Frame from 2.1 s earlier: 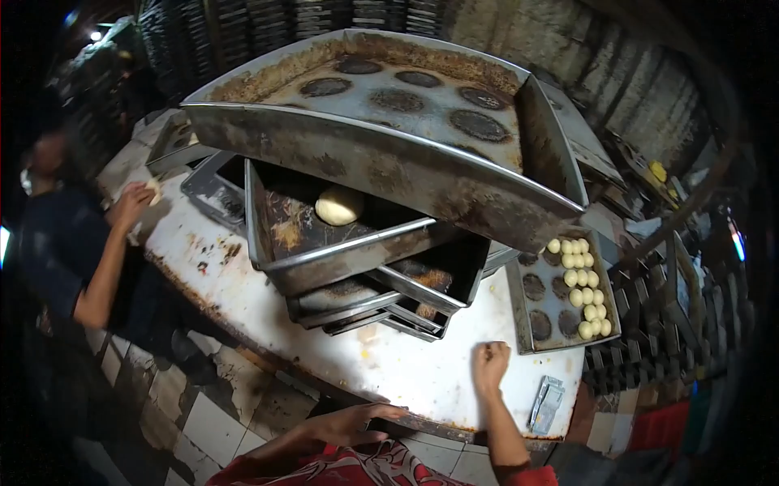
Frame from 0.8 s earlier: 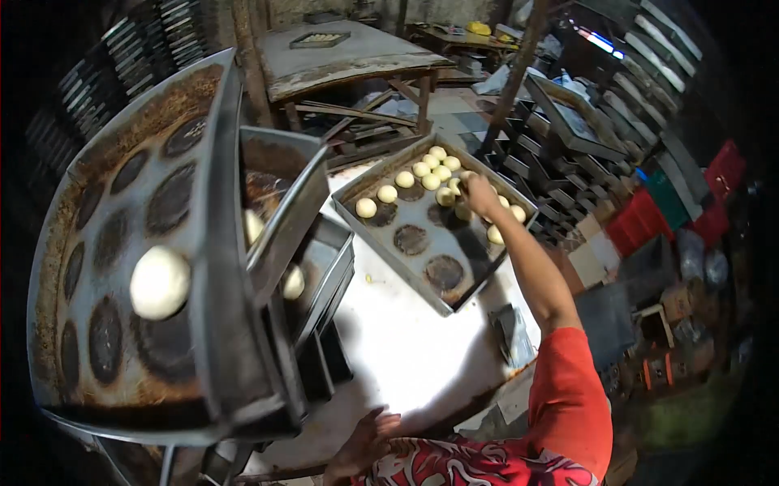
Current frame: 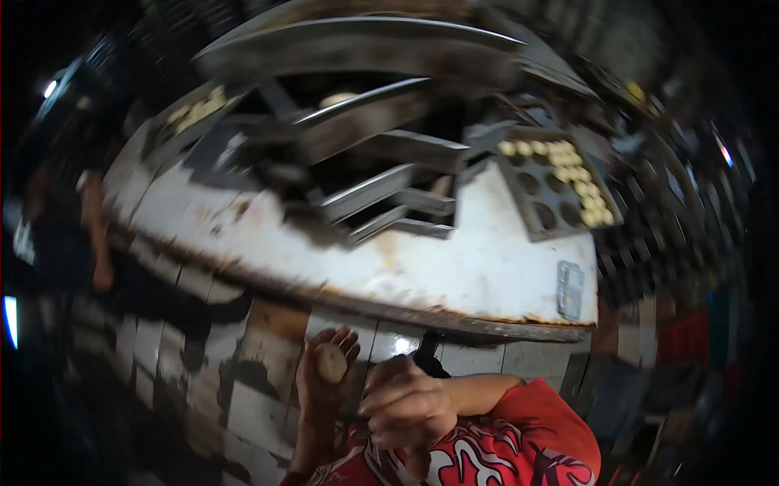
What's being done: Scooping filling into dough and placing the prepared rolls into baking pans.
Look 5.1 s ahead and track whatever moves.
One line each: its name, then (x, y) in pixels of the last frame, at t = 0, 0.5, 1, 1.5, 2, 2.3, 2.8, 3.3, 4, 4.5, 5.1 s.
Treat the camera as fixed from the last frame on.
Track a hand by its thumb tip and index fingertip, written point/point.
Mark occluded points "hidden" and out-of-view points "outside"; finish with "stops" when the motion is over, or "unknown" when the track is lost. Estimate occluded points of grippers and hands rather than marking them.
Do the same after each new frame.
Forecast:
pale dough ball: (330, 362) (290, 377) (238, 281) (218, 209) (193, 203) (213, 171) (221, 208) (289, 323) (490, 272) (520, 270) (509, 234)
metal spoon: hidden (282, 227) (281, 218) (225, 155) (244, 178) (232, 152) (273, 214) (279, 220) stops
left hand: (305, 343)/(333, 333) (270, 370)/(284, 365) (229, 272)/(235, 268) (196, 217)/(217, 196) (171, 209)/(195, 192) (199, 175)/(210, 162) (218, 206)/(213, 193) (286, 320)/(290, 307) (496, 283)/(492, 258) (421, 308)/(421, 285) (372, 301)/(385, 303)
right hand: outside/(381, 443) (270, 234)/(278, 222) (280, 227)/(288, 224) (230, 156)/(234, 156) (251, 173)/(252, 173) (236, 158)/(240, 156) (288, 238)/(277, 220) (277, 339)/(277, 331) (502, 296)/(503, 287) (514, 265)/(518, 267) (481, 245)/(483, 207)

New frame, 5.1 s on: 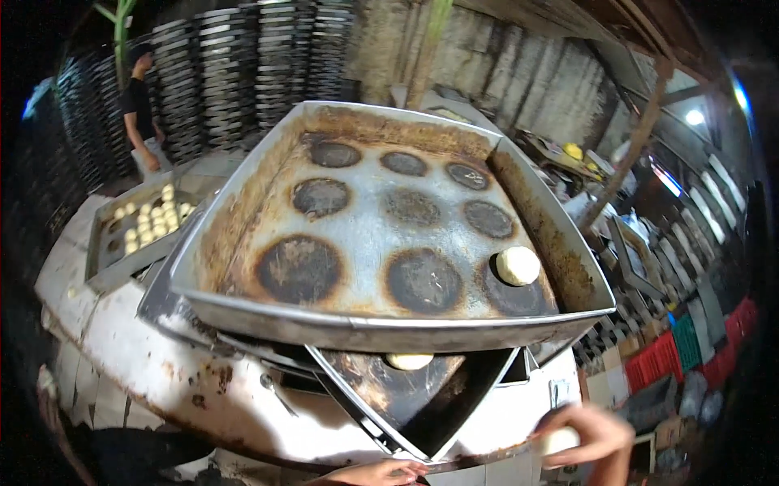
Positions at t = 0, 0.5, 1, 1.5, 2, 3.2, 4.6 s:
pale dough ball: (559, 443) (429, 252) stops
pale dough ball: hidden hidden (553, 297) (540, 314) outside (210, 393) (210, 367)
metal spoon: (276, 392) (276, 392) (276, 392) (276, 392) (276, 392) (209, 287) (237, 379)
left hand: (416, 481)/(422, 474) (390, 475)/(400, 477) (463, 445)/(462, 444) (462, 458)/(461, 451) outside (207, 413)/(212, 386) (204, 361)/(208, 354)
right hand: (547, 467)/(543, 433) (472, 122)/(473, 116) (554, 292)/(557, 293) (541, 318)/(543, 309) outside (222, 293)/(225, 296) (265, 410)/(249, 384)

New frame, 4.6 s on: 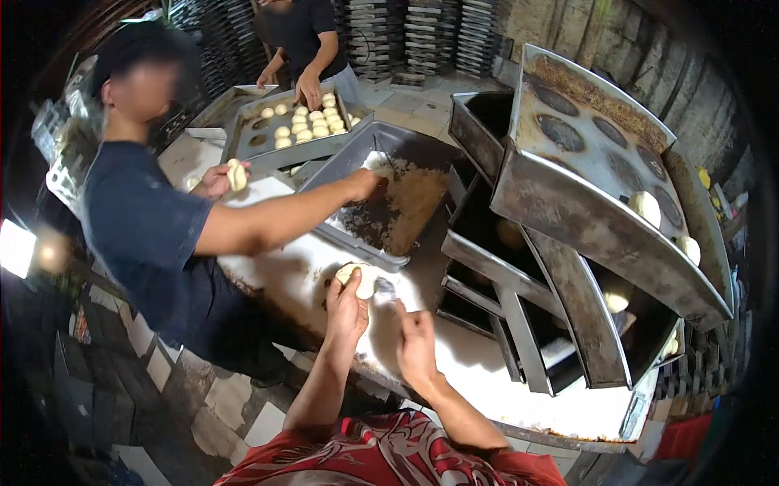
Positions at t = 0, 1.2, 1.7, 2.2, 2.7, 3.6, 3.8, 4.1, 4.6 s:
pale dough ball: (357, 279) (553, 434) (585, 418) (574, 422) (593, 390) (570, 168) stops
left hand: (352, 272)/(358, 265) (551, 435)/(558, 425) (593, 414)/(589, 407) (544, 425)/(549, 405) (494, 419)/(499, 406) (501, 421)/(510, 409) (533, 434)/(536, 432) (566, 437)/(565, 438) (539, 454)/(542, 448)
right hand: (405, 335)/(400, 304) (561, 456)/(568, 447) (592, 433)/(595, 430) (573, 423)/(576, 419) (580, 403)/(583, 400) unknown

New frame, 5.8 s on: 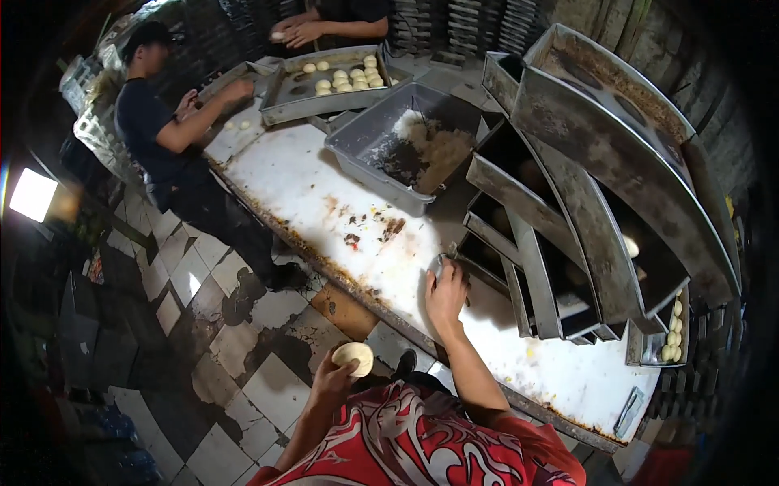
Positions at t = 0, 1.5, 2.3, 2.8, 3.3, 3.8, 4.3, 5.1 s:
pale dough ball: (353, 358) (363, 190) (381, 153) (382, 322) (426, 400) (524, 406) (590, 400) hidden
metal spoon: (441, 264) (427, 191) (417, 243) (438, 260) stops
left hand: (353, 363)/(351, 347) (344, 187)/(367, 177) (392, 158)/(383, 142) (382, 319)/(387, 299) (425, 402)/(433, 388) (576, 395)/(578, 380) (518, 413)/(518, 385) (504, 387)/(517, 383)
right hand: (433, 277)/(447, 264) (433, 193)/(436, 198) (423, 261)/(425, 256) (383, 335)/(386, 323) (436, 403)/(440, 401) (564, 421)/(567, 412) (587, 392)/(591, 392) unknown

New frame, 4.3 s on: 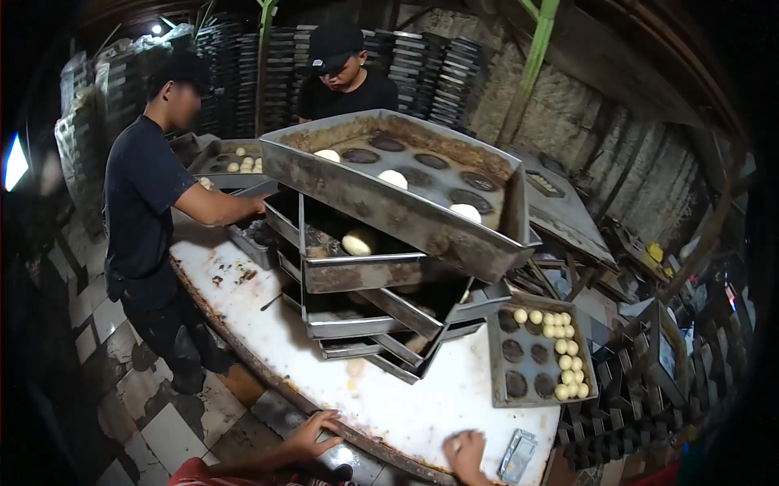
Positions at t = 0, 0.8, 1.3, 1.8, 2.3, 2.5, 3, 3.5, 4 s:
pale dough ball: (456, 446) (456, 132) (420, 168) stops
pale dough ball: hidden hidden hidden (554, 386) (462, 383) (256, 428) (208, 395) (215, 310) (235, 260)
metal spoon: (273, 300) (273, 300) (273, 300) (273, 300) (273, 300) (273, 300) (273, 300) (291, 307) (267, 217)
left hand: (349, 443)/(346, 415) (315, 402)/(334, 405) (322, 406)/(340, 409) (369, 436)/(376, 434) (340, 416)/(360, 416) (260, 426)/(272, 423) (198, 397)/(210, 390) (212, 308)/(220, 307) (223, 262)/(236, 263)
right hand: (447, 436)/(452, 437) (435, 125)/(456, 115) (534, 92)/(546, 95) (549, 395)/(550, 386) (453, 399)/(460, 391) (264, 461)/(264, 453) (255, 317)/(261, 318) (290, 324)/(297, 323) (271, 229)/(274, 230)

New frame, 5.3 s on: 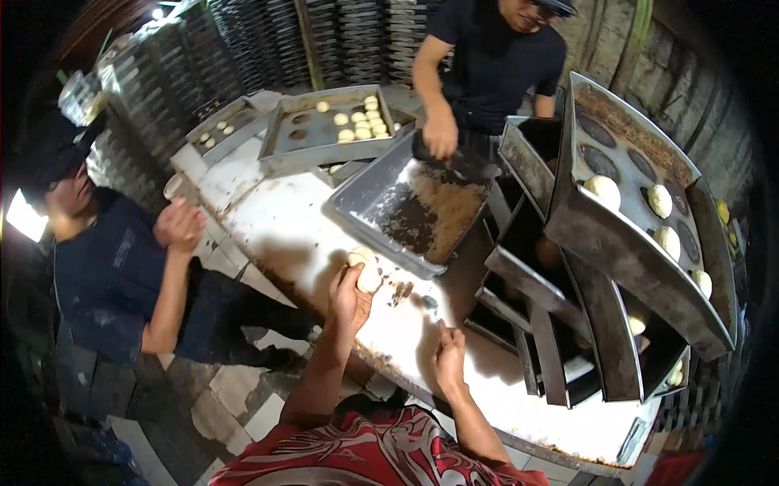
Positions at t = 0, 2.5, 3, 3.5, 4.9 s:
pale dough ball: (364, 270) (704, 149) (617, 166) stops
metal spoon: (436, 315) (452, 336) stops
left hand: (359, 268)/(366, 256) (488, 448)/(498, 440) outside (555, 456)/(559, 446) (408, 474)/(410, 456)
right hand: (440, 340)/(440, 318) (700, 131)/(691, 117) unknown

